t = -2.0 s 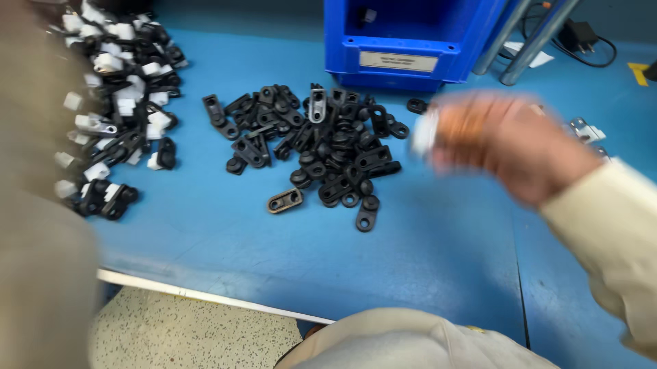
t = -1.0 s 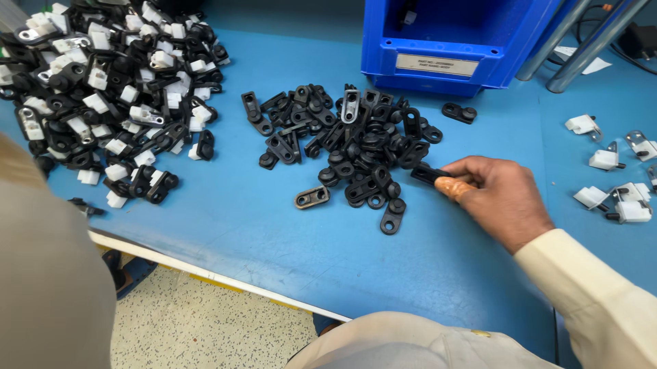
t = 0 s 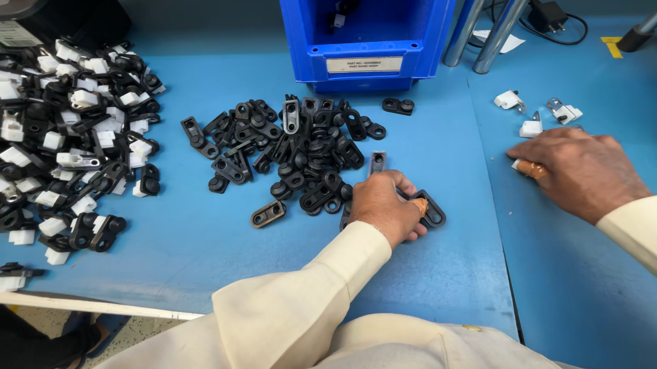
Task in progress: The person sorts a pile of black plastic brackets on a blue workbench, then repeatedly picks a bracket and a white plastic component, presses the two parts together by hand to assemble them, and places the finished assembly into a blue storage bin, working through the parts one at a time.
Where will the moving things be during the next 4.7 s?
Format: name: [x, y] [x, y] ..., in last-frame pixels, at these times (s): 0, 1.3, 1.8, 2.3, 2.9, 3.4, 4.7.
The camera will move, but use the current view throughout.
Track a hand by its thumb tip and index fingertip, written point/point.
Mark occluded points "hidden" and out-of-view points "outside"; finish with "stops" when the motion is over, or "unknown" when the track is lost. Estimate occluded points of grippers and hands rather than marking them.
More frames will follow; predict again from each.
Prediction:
black plastic bracket: [428, 209] [449, 211] [446, 214] [443, 209] [439, 204] [447, 211] [439, 213]
white component with metal tab: [517, 164] [461, 196] [454, 194] [447, 201] [446, 192] stops
left hand: [420, 204]/[414, 197] [439, 208]/[426, 214] [433, 209]/[425, 215] [417, 202]/[427, 208] [441, 223]/[432, 223] [439, 210]/[433, 218] [421, 204]/[421, 204]
right hand: [519, 167]/[516, 152] [456, 205]/[466, 190] [453, 205]/[457, 181] [457, 212]/[447, 190] [447, 199]/[441, 182] [450, 193]/[439, 185] [446, 199]/[438, 182]

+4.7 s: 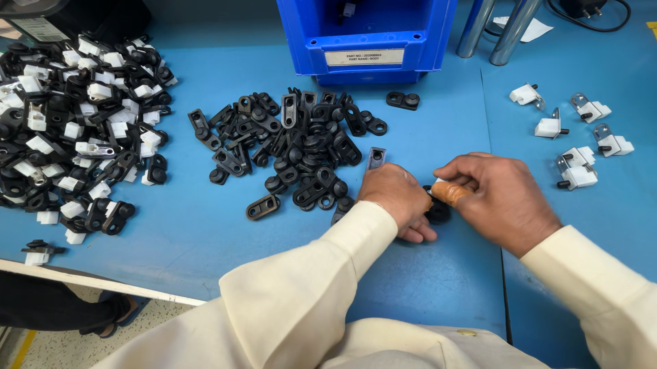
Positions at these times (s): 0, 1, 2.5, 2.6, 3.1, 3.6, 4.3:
black plastic bracket: [436, 208] [434, 197] [434, 185] [428, 184] [438, 184] [430, 194] [446, 189]
white component with metal tab: [438, 183] [443, 201] [427, 184] [422, 182] [432, 183] [430, 188] [455, 186]
left hand: [420, 198]/[421, 198] [446, 212]/[437, 212] [430, 197]/[419, 176] [428, 199]/[418, 172] [433, 197]/[424, 174] [431, 199]/[426, 183] [426, 200]/[438, 188]
right hand: [446, 193]/[440, 176] [445, 188]/[448, 185] [455, 197]/[443, 196] [456, 188]/[440, 198] [462, 190]/[444, 194] [452, 204]/[445, 209] [475, 194]/[467, 198]

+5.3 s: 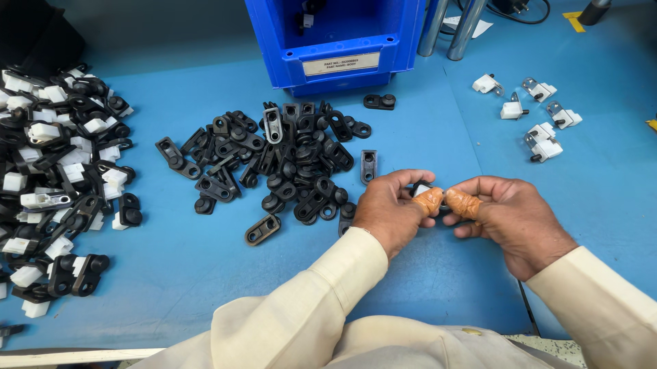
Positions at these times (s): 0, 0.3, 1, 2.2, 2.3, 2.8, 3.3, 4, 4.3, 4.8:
black plastic bracket: [425, 192] [434, 191] [438, 198] [442, 198] [443, 198] [446, 200] [447, 202] [447, 203] [448, 199] [456, 198]
white component with metal tab: [424, 193] [439, 190] [437, 197] [439, 194] [440, 194] [442, 195] [444, 196] [444, 198] [444, 195] [456, 196]
left hand: [434, 197]/[434, 176] [433, 188]/[436, 179] [428, 202]/[435, 185] [443, 209]/[437, 185] [445, 210]/[436, 187] [439, 205]/[437, 183] [448, 209]/[447, 180] [450, 208]/[441, 191] [441, 208]/[439, 189] [457, 213]/[451, 187]
right hand: [453, 199]/[445, 199] [452, 204]/[445, 200] [469, 199]/[452, 196] [472, 205]/[454, 199] [471, 202]/[455, 197] [465, 197]/[457, 200] [464, 201]/[456, 202] [470, 215]/[464, 195] [474, 220]/[465, 202] [479, 206]/[470, 202]

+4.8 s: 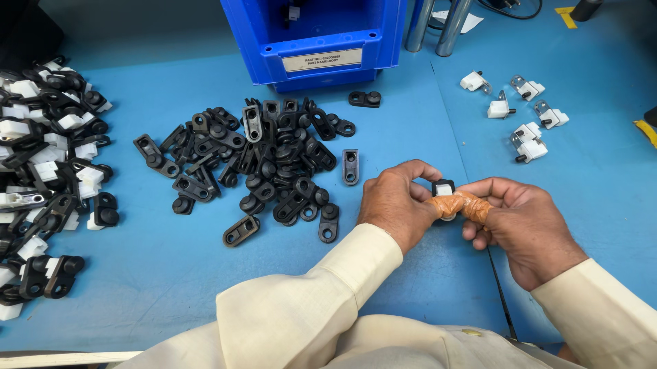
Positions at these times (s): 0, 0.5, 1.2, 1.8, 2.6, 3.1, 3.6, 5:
black plastic bracket: [443, 195] [434, 186] [440, 193] [441, 186] [446, 182] [449, 185] [439, 192] [406, 171]
white component with metal tab: [443, 193] [431, 186] [438, 192] [441, 188] [443, 182] [450, 184] [438, 194] [406, 173]
left hand: [443, 210]/[438, 184] [427, 200]/[420, 184] [433, 209]/[430, 193] [444, 196]/[433, 195] [444, 194]/[434, 198] [436, 199]/[431, 200] [436, 206]/[427, 185] [411, 187]/[400, 184]
right hand: [466, 203]/[457, 198] [458, 208]/[451, 187] [472, 188]/[461, 183] [461, 177]/[455, 178] [457, 171]/[453, 181] [460, 161]/[455, 179] [461, 180]/[454, 183] [422, 163]/[419, 169]

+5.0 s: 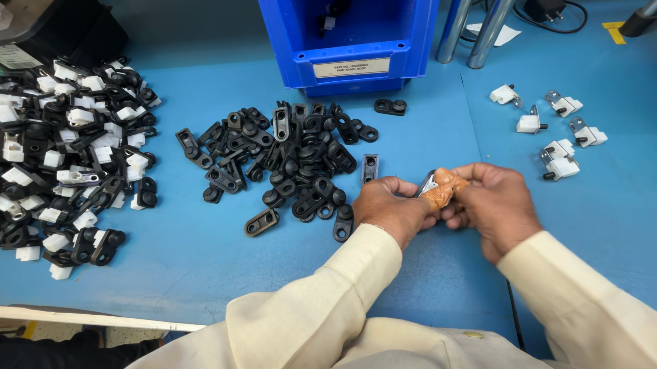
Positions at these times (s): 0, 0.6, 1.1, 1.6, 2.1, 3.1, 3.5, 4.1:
black plastic bracket: [429, 183] [428, 179] [432, 179] [424, 182] [427, 190] [431, 182] [424, 174] [373, 3]
white component with metal tab: [429, 186] [429, 179] [439, 186] [435, 194] [442, 188] [441, 183] [443, 169] [389, 3]
left hand: [432, 199]/[422, 196] [436, 191]/[421, 194] [431, 194]/[428, 183] [422, 183]/[428, 185] [423, 181]/[425, 189] [422, 175]/[424, 174] [426, 188]/[435, 158] [330, 173]/[327, 153]
right hand: [446, 176]/[442, 182] [449, 166]/[440, 171] [445, 173]/[440, 174] [438, 201]/[434, 183] [444, 198]/[447, 150] [451, 197]/[454, 169] [448, 186]/[449, 159] [406, 58]/[414, 33]

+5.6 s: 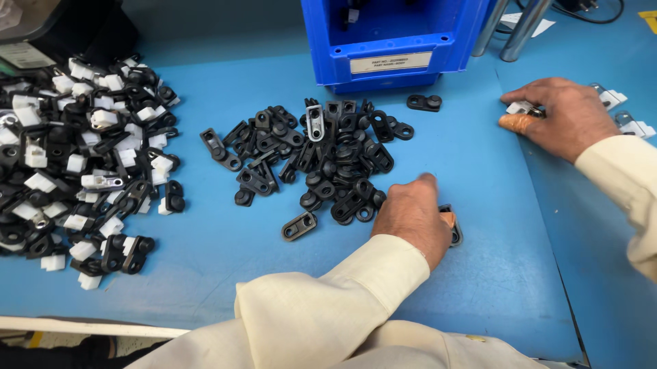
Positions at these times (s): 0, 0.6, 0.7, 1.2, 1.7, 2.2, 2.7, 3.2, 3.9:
black plastic bracket: [450, 225] [447, 228] [446, 226] [476, 212] [463, 206] [461, 202] [459, 198] [467, 206] [460, 200]
white component with metal tab: [520, 108] [477, 165] [466, 165] [485, 191] [473, 194] [469, 195] stops
left hand: [451, 216]/[428, 206] [440, 222]/[422, 210] [437, 216]/[424, 210] [464, 203]/[452, 205] [452, 204]/[447, 212] [454, 200]/[446, 196] [459, 217]/[454, 217] [452, 196]/[455, 203] [461, 211]/[450, 216]
right hand: [502, 119]/[507, 95] [472, 179]/[477, 150] [465, 176]/[470, 150] [487, 208]/[490, 181] [478, 205]/[481, 187] [476, 208]/[472, 183] [487, 203]/[468, 178] [474, 193]/[465, 180] [471, 193]/[467, 196]

